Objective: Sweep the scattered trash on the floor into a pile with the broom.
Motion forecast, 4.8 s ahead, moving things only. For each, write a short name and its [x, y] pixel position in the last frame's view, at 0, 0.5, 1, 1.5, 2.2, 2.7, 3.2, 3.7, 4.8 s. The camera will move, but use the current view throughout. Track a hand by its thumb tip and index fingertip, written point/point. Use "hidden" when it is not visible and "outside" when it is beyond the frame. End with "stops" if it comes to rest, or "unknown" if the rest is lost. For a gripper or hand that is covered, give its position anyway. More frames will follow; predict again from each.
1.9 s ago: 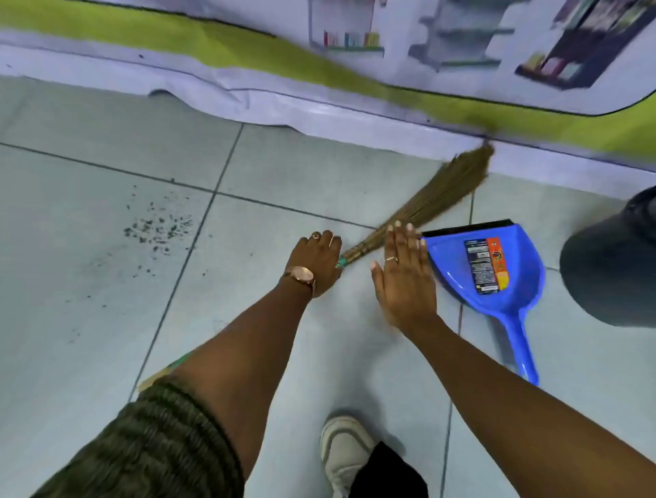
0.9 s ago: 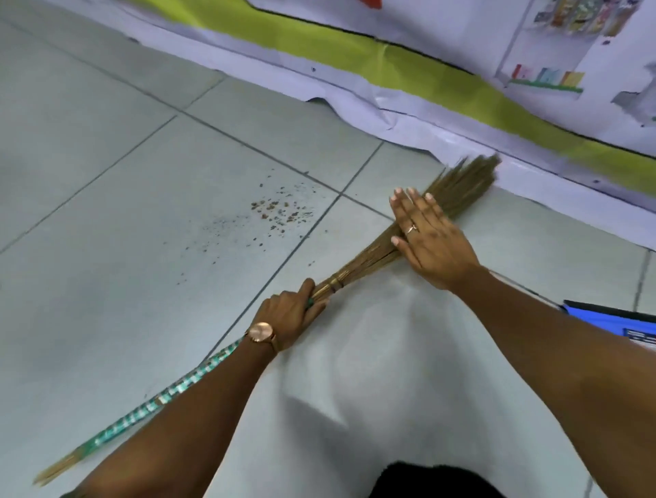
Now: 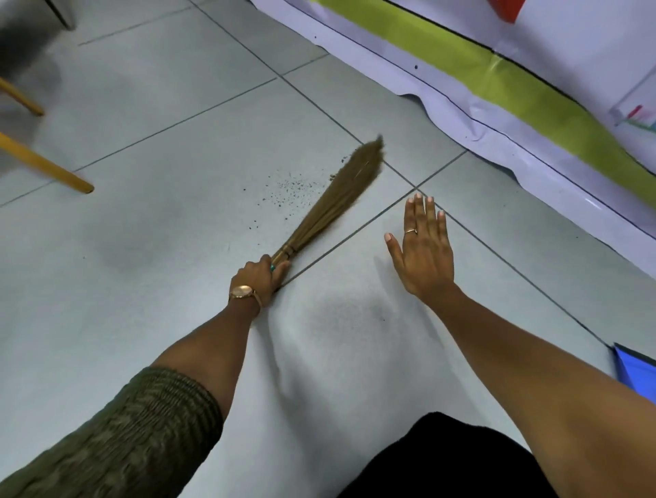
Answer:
grass broom with green handle: [275, 264] [344, 304] [292, 274] [305, 303] [291, 224] [357, 145] [358, 264] [384, 257] [336, 196]
brown trash crumbs: [326, 183] [322, 172] [322, 172] [322, 172] [284, 187] [294, 172] [294, 172] [294, 172] [292, 178]
left hand: [287, 262]/[266, 269] [359, 307]/[340, 302] [303, 274]/[284, 277] [316, 306]/[300, 299] [297, 222]/[288, 236] [351, 134]/[351, 164] [319, 151]/[292, 115] [195, 221]/[151, 203] [231, 178]/[196, 153]
right hand: [391, 233]/[415, 199] [404, 220]/[429, 186] [396, 243]/[417, 211] [354, 228]/[374, 199] [343, 231]/[353, 195] [371, 184]/[379, 199] [396, 281]/[398, 274] [415, 267]/[417, 262] [358, 218]/[368, 212]

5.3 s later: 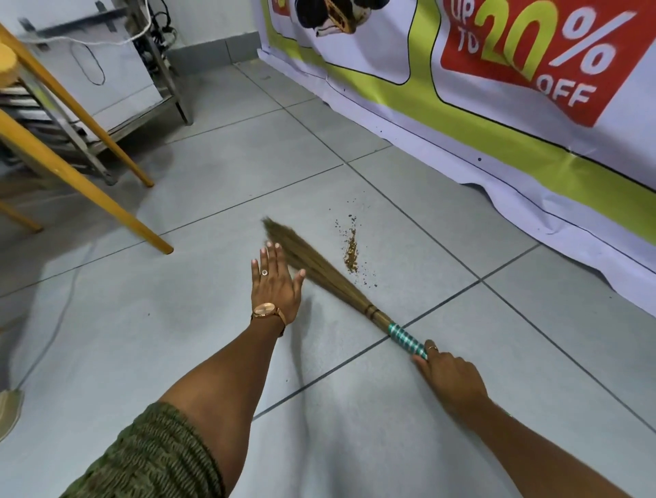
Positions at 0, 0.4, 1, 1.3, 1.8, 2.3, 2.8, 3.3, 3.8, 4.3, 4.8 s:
grass broom with green handle: [391, 328] [348, 233] [316, 245] [281, 219] [284, 247] [282, 287] [319, 340] [279, 333] [292, 312] [342, 279] [288, 266]
brown trash crumbs: [352, 253] [352, 253] [352, 253] [352, 253] [352, 253] [346, 254] [344, 251] [348, 248] [342, 238] stops
left hand: [299, 269]/[276, 245] [331, 255]/[339, 277] [331, 272]/[317, 271] [281, 235]/[269, 234] [280, 256]/[279, 243] [272, 302]/[276, 282] [313, 357]/[323, 328] [278, 347]/[283, 324] [290, 339]/[297, 306] [336, 295]/[347, 267] [289, 276]/[289, 253]
right hand: [413, 352]/[422, 340] [358, 266]/[366, 271] [302, 289]/[311, 281] [312, 313]/[334, 290] [393, 318]/[395, 293] [394, 300]/[399, 273] [400, 268]/[410, 238] [412, 320]/[431, 291] [413, 340]/[437, 307] [405, 326]/[417, 311] [398, 312]/[408, 278]

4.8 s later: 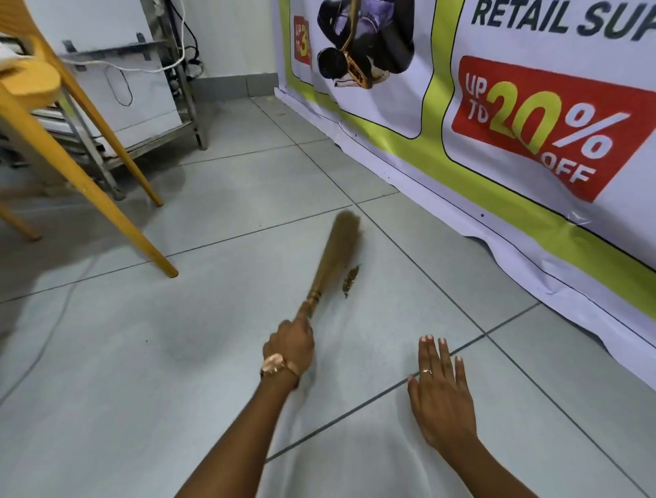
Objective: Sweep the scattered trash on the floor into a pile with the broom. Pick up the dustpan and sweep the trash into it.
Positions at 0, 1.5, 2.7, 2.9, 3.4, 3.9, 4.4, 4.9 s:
grass broom with green handle: [305, 311] [381, 321] outside outside [559, 249] [305, 197] [301, 263] [348, 282]
blue plastic dustpan: hidden outside outside outside outside [471, 277] [387, 297] [397, 289]
brown trash crumbs: [351, 279] [351, 279] [351, 279] [351, 279] [351, 279] [351, 279] [351, 279] [364, 256]
left hand: [307, 322]/[307, 298] [390, 341]/[358, 329] outside outside [599, 255]/[534, 232] [314, 198]/[309, 196] [310, 263]/[309, 259] [361, 277]/[357, 273]
right hand: [423, 375]/[426, 336] [545, 392]/[552, 353] outside unknown

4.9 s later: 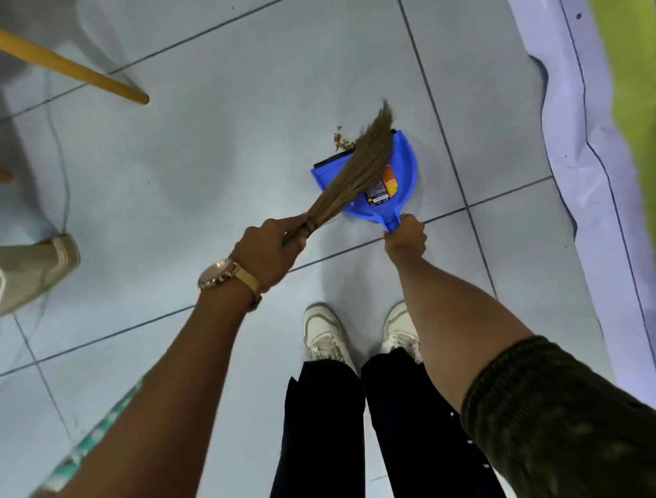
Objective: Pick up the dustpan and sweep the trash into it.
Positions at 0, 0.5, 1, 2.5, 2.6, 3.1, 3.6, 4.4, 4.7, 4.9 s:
grass broom with green handle: [295, 234] [282, 217] [317, 301] [306, 200] [299, 194] [301, 232] [279, 253] [280, 276] [326, 283] [313, 309]
blue plastic dustpan: [373, 185] [382, 203] [385, 192] [392, 209] [396, 211] [416, 201] [395, 210] [404, 214] [408, 216] [404, 219]
brown trash crumbs: [343, 142] [352, 153] [375, 176] [397, 203] [400, 205] [420, 195] [399, 202] [407, 207] stops
left hand: [306, 236]/[310, 212] [291, 217]/[286, 198] [325, 304]/[328, 266] [319, 189]/[302, 204] [309, 190]/[291, 188] [314, 228]/[302, 240] [292, 241]/[288, 263] [297, 258]/[288, 287] [344, 270]/[333, 297] [330, 298]/[321, 318]
right hand: [386, 233]/[398, 227] [399, 258]/[409, 249] [416, 242]/[421, 233] [423, 263]/[433, 249] [426, 265]/[434, 253] [456, 252]/[462, 237] [428, 261]/[431, 250] [450, 261]/[449, 254] [445, 266]/[450, 254] [441, 265]/[447, 253]

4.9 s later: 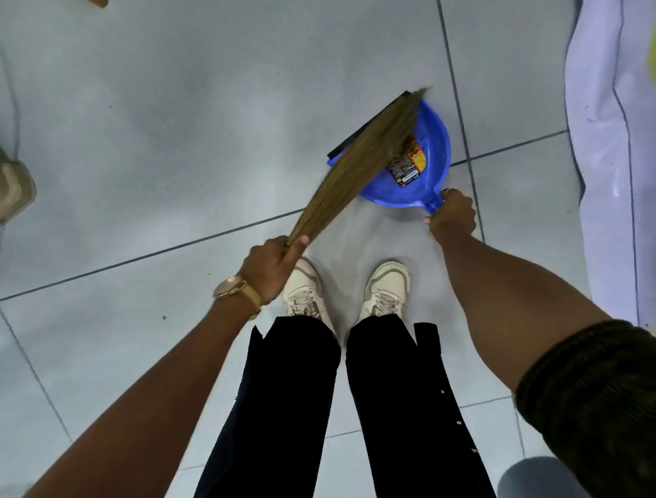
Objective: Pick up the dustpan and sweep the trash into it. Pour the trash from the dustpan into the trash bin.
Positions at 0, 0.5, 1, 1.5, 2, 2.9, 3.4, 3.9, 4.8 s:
grass broom with green handle: [287, 247] [297, 239] [204, 289] [310, 341] outside outside outside outside [482, 352]
blue plastic dustpan: [400, 159] [406, 167] [440, 171] outside outside outside outside outside [520, 441]
brown trash crumbs: [406, 152] [414, 160] [449, 164] outside outside hidden hidden hidden hidden
left hand: [307, 236]/[297, 259] [319, 225]/[300, 258] [246, 256]/[225, 322] [346, 414]/[325, 252] outside outside outside outside [470, 358]/[480, 344]
right hand: [435, 216]/[444, 203] [436, 225]/[442, 214] [468, 269]/[476, 250] outside outside outside outside outside [472, 472]/[486, 475]

